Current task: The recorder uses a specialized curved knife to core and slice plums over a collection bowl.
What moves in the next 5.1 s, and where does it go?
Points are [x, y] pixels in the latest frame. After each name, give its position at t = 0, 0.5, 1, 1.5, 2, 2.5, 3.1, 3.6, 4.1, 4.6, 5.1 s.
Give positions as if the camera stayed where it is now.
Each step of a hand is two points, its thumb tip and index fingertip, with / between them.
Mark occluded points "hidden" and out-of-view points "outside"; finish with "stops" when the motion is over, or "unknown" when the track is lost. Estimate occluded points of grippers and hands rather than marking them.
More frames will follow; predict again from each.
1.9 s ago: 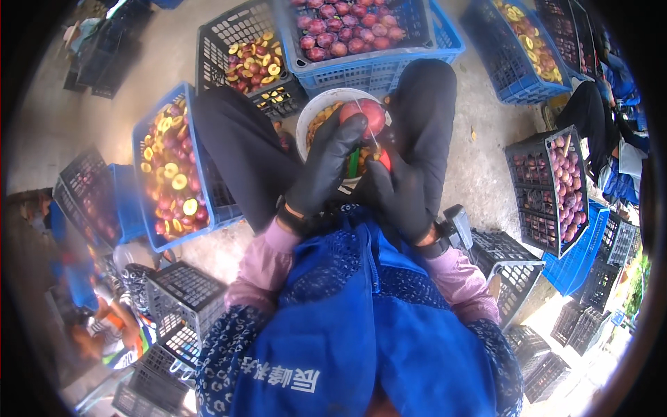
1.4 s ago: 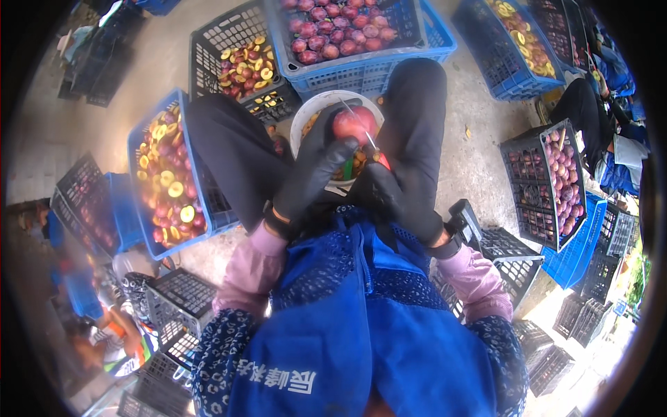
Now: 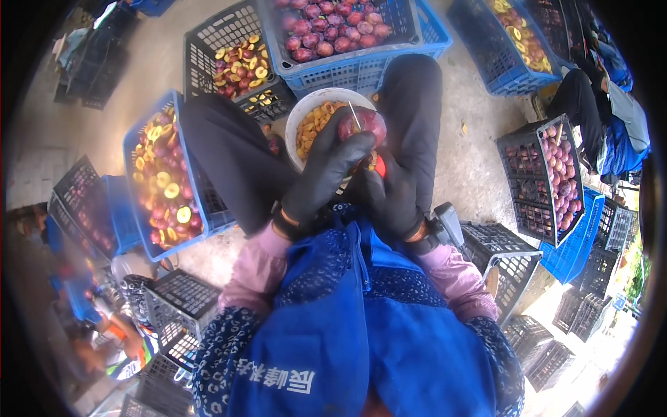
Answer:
red-purple plum: [363, 127] [358, 123] [355, 125] [321, 118] [345, 141] [345, 124] [326, 103] [324, 127] [316, 127] [301, 125] [297, 126]
curved knife with red handle: [370, 149] [371, 142] [368, 145] [397, 151] [345, 128] [368, 102] [346, 80] [341, 93] [335, 97] [330, 142] [320, 152]
left hand: [377, 134]/[378, 113] [377, 135]/[370, 106] [373, 134]/[361, 102] [307, 100]/[334, 100] [339, 120]/[357, 114] [332, 112]/[347, 112] [305, 88]/[327, 91] [310, 105]/[317, 112] [306, 108]/[317, 106] [283, 115]/[308, 102] [276, 116]/[304, 100]
right hand: [366, 164]/[372, 157] [365, 162]/[364, 167] [361, 163]/[358, 169] [384, 167]/[382, 161] [338, 157]/[360, 117] [335, 133]/[354, 119] [319, 110]/[332, 89] [331, 111]/[321, 110] [327, 115]/[318, 111] [335, 150]/[325, 163] [322, 162]/[315, 181]

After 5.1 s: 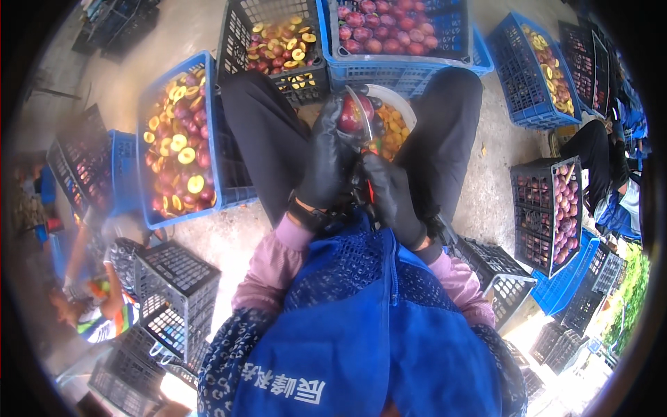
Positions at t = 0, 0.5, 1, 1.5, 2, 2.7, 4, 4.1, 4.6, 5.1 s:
red-purple plum: [355, 113] [351, 113] [348, 107] [332, 111] [364, 128] [332, 119] [335, 115] [329, 116] stops
curved knife with red handle: [371, 144] [368, 141] [367, 143] [401, 142] [370, 102] [327, 101] [353, 77] [347, 82] [333, 103] [333, 101]
left hand: [339, 97]/[366, 89] [349, 105]/[366, 96] [349, 103]/[356, 89] [329, 105]/[337, 88] [345, 118]/[351, 99] [317, 99]/[337, 93] [319, 92]/[329, 95] [318, 91]/[329, 96] [319, 96]/[339, 92] [317, 114]/[329, 94]
right hand: [374, 155]/[358, 171] [369, 151]/[358, 168] [366, 152]/[360, 164] [389, 153]/[381, 155] [351, 138]/[367, 99] [324, 133]/[335, 84] [340, 98]/[333, 99] [334, 103]/[332, 101] [323, 136]/[344, 85] [323, 136]/[343, 91]

